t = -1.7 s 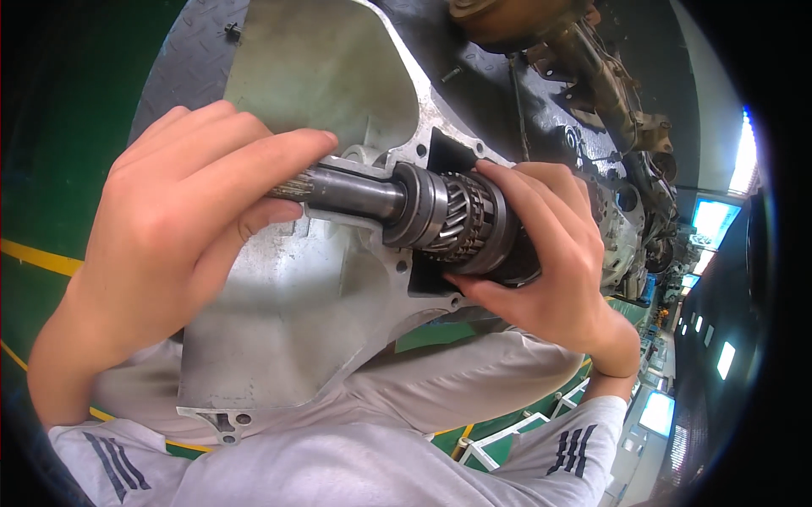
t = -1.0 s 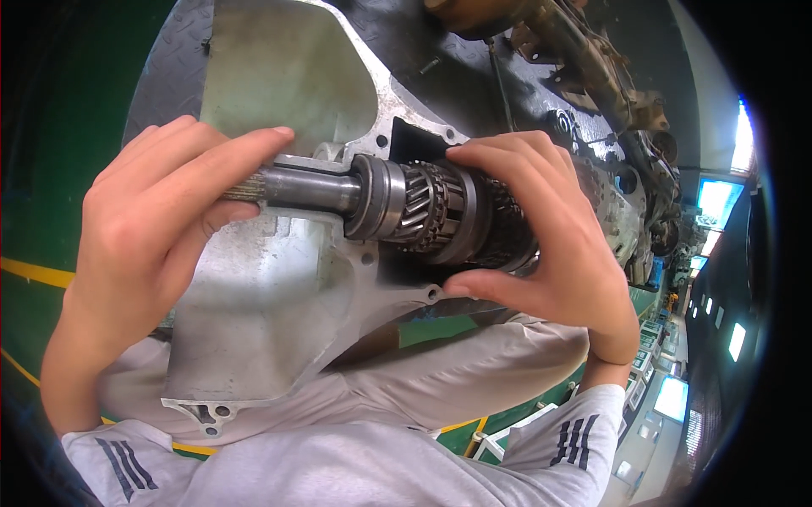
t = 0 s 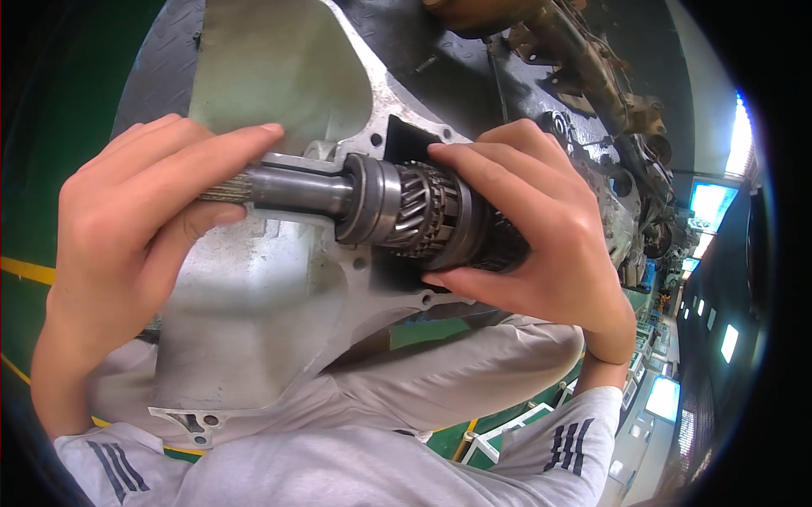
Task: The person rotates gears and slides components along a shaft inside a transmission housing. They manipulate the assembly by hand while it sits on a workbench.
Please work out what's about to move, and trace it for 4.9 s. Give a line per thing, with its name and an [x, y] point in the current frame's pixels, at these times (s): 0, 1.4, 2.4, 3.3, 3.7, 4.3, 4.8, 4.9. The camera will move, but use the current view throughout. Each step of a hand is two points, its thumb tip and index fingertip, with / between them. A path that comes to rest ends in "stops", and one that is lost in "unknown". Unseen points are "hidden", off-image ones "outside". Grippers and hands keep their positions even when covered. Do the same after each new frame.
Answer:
steel transmission gear shaft assembly: [429, 210] [446, 212] [434, 211] stops
left hand: [211, 214]/[258, 133] [221, 214]/[258, 128] [235, 212]/[262, 124] [223, 216]/[256, 133] [216, 213]/[258, 133] [214, 215]/[263, 137] [211, 202]/[263, 117] [209, 196]/[251, 108]
right hand: [457, 264]/[447, 155] [445, 269]/[445, 162] [450, 248]/[467, 201] [458, 265]/[464, 158] [459, 264]/[464, 157] [440, 259]/[440, 146] [460, 277]/[488, 133] [527, 257]/[549, 159]

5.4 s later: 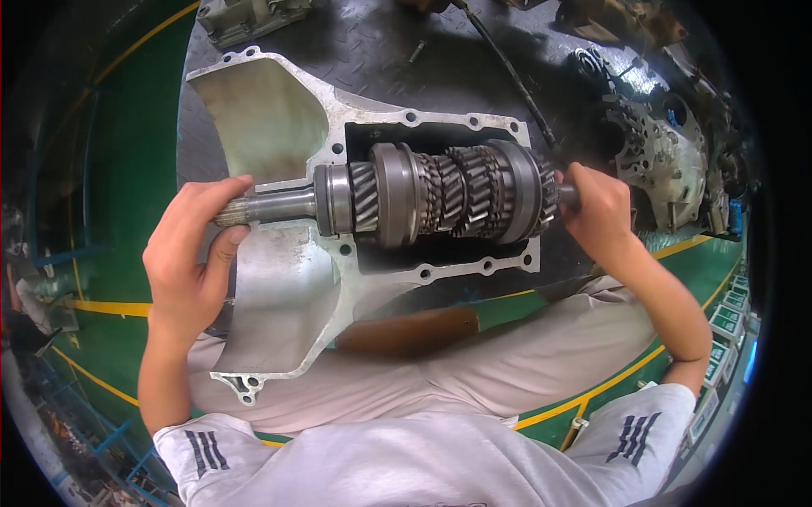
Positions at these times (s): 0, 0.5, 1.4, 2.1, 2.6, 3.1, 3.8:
left hand: [243, 224]/[243, 183] [230, 209]/[232, 189] [226, 225]/[203, 195] [225, 225]/[211, 199] [226, 225]/[212, 203] [224, 225]/[208, 205] [215, 210]/[219, 199]
right hand: [567, 197]/[569, 182] [567, 218]/[569, 206] [565, 192]/[564, 176] [571, 210]/[570, 183] [565, 207]/[565, 189] [557, 216]/[552, 191] [563, 218]/[556, 198]

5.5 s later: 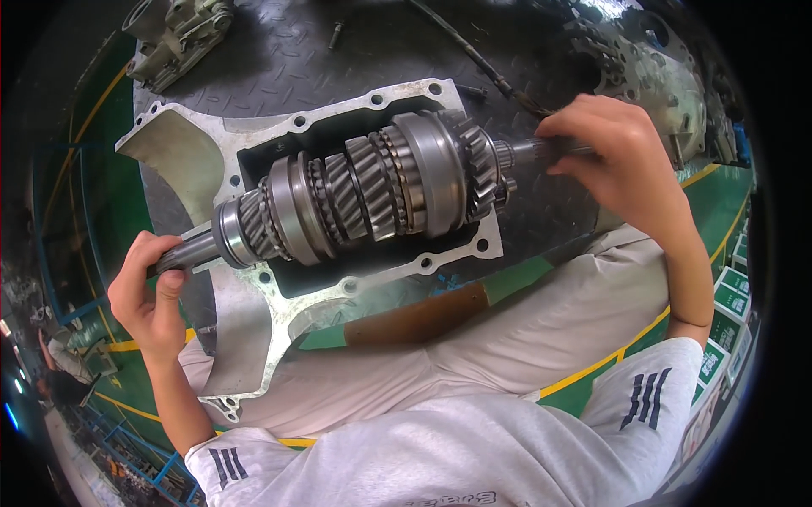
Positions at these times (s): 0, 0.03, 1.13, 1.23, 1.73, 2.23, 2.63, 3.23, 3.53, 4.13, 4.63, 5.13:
steel transmission gear shaft assembly: [343, 195] [343, 195] [349, 195] [348, 195] [352, 193] [351, 191] [351, 191] [349, 196] [354, 194] [360, 194] [346, 194] [347, 199]
left hand: [184, 266]/[173, 244] [182, 265]/[174, 245] [178, 265]/[177, 238] [179, 266]/[177, 238] [182, 260]/[177, 239] [179, 259]/[177, 236] [276, 292]/[196, 154] [176, 240]/[172, 237] [165, 226]/[177, 256] [159, 224]/[176, 257] [149, 226]/[166, 258] [144, 232]/[154, 266]
right hand: [568, 163]/[550, 132] [565, 165]/[548, 128] [448, 241]/[414, 112] [448, 241]/[415, 112] [447, 238]/[417, 109] [447, 234]/[411, 110] [451, 232]/[414, 107] [543, 161]/[531, 126] [544, 164]/[547, 150] [549, 164]/[552, 151] [548, 164]/[547, 156] [542, 178]/[546, 167]

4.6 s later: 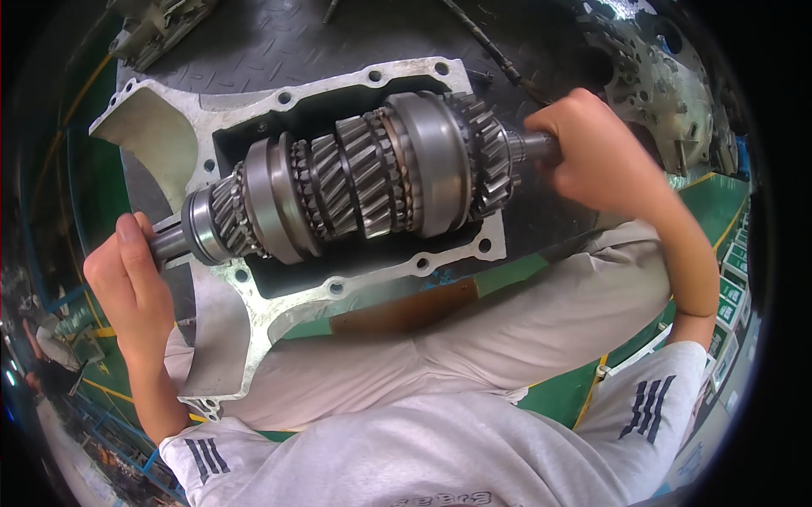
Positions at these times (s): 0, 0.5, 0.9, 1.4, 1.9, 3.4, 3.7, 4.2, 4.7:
left hand: [125, 213]/[144, 246] [120, 219]/[133, 254] [116, 222]/[127, 259] [118, 217]/[132, 259] [119, 221]/[132, 261] [120, 220]/[132, 256] [118, 217]/[132, 256] [119, 219]/[133, 256] [145, 261]/[142, 218]
right hand: [557, 162]/[557, 154] [550, 177]/[555, 165] [547, 170]/[554, 159] [539, 165]/[531, 127] [573, 164]/[562, 150] [577, 165]/[559, 144] [569, 166]/[563, 121] [580, 166]/[559, 136] [552, 170]/[542, 143]

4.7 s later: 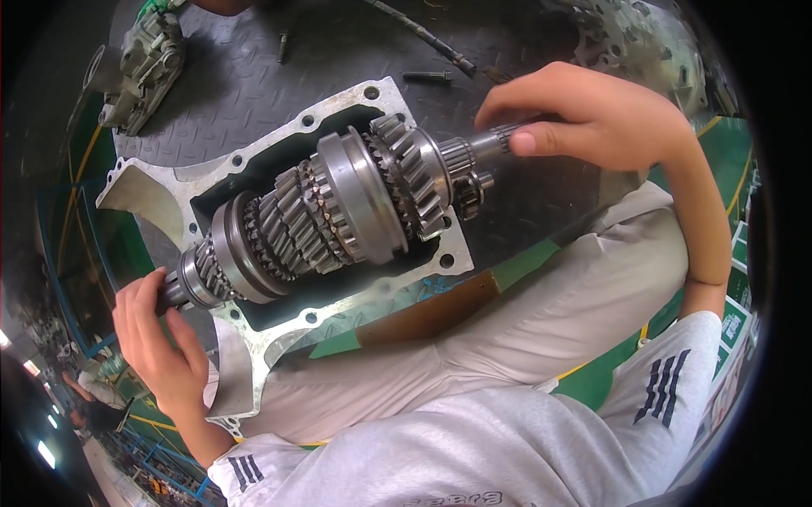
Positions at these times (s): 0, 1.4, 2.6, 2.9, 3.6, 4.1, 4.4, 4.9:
steel transmission gear shaft assembly: [299, 222] [316, 213] [326, 206] stops
left hand: [164, 308]/[155, 274] [175, 301]/[183, 260] [182, 276]/[178, 250] [184, 281]/[183, 250] [284, 278]/[260, 166] [274, 277]/[235, 157] [288, 275]/[252, 183] [284, 268]/[258, 180]
right hand: [519, 158]/[507, 130] [513, 129]/[488, 89] [544, 181]/[536, 160] [509, 152]/[495, 136] [514, 151]/[496, 141] [514, 137]/[485, 114] stops

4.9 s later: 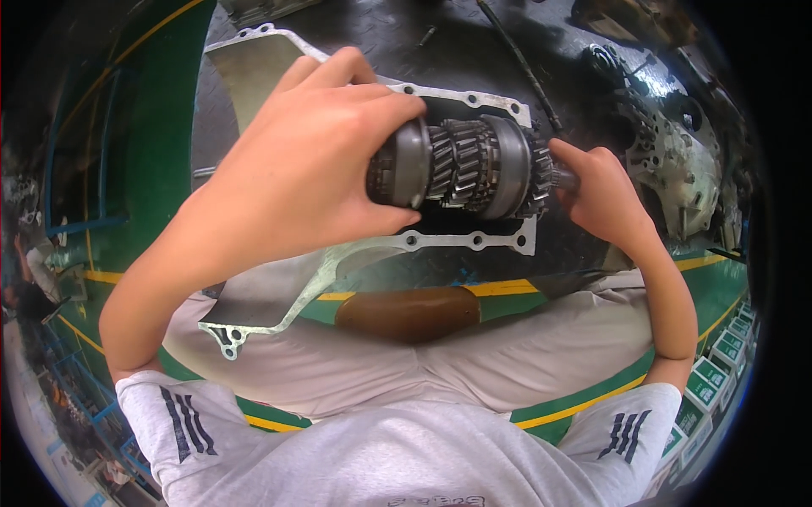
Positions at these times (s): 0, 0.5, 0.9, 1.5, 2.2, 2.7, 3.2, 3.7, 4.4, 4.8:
left hand: [382, 197]/[418, 113] [389, 199]/[425, 108] [375, 205]/[407, 110] [397, 199]/[426, 111] [262, 60]/[285, 36] [242, 186]/[234, 148] [243, 184]/[233, 150] [238, 171]/[230, 158] [236, 188]/[224, 155] [241, 185]/[231, 150]
right hand: [566, 189]/[553, 161] [569, 186]/[556, 156] [568, 190]/[554, 162] [567, 189]/[555, 161] [574, 208]/[577, 196] [579, 182]/[582, 172] [579, 202]/[581, 197] [572, 198]/[571, 172] [566, 188]/[568, 174] [566, 199]/[565, 182]

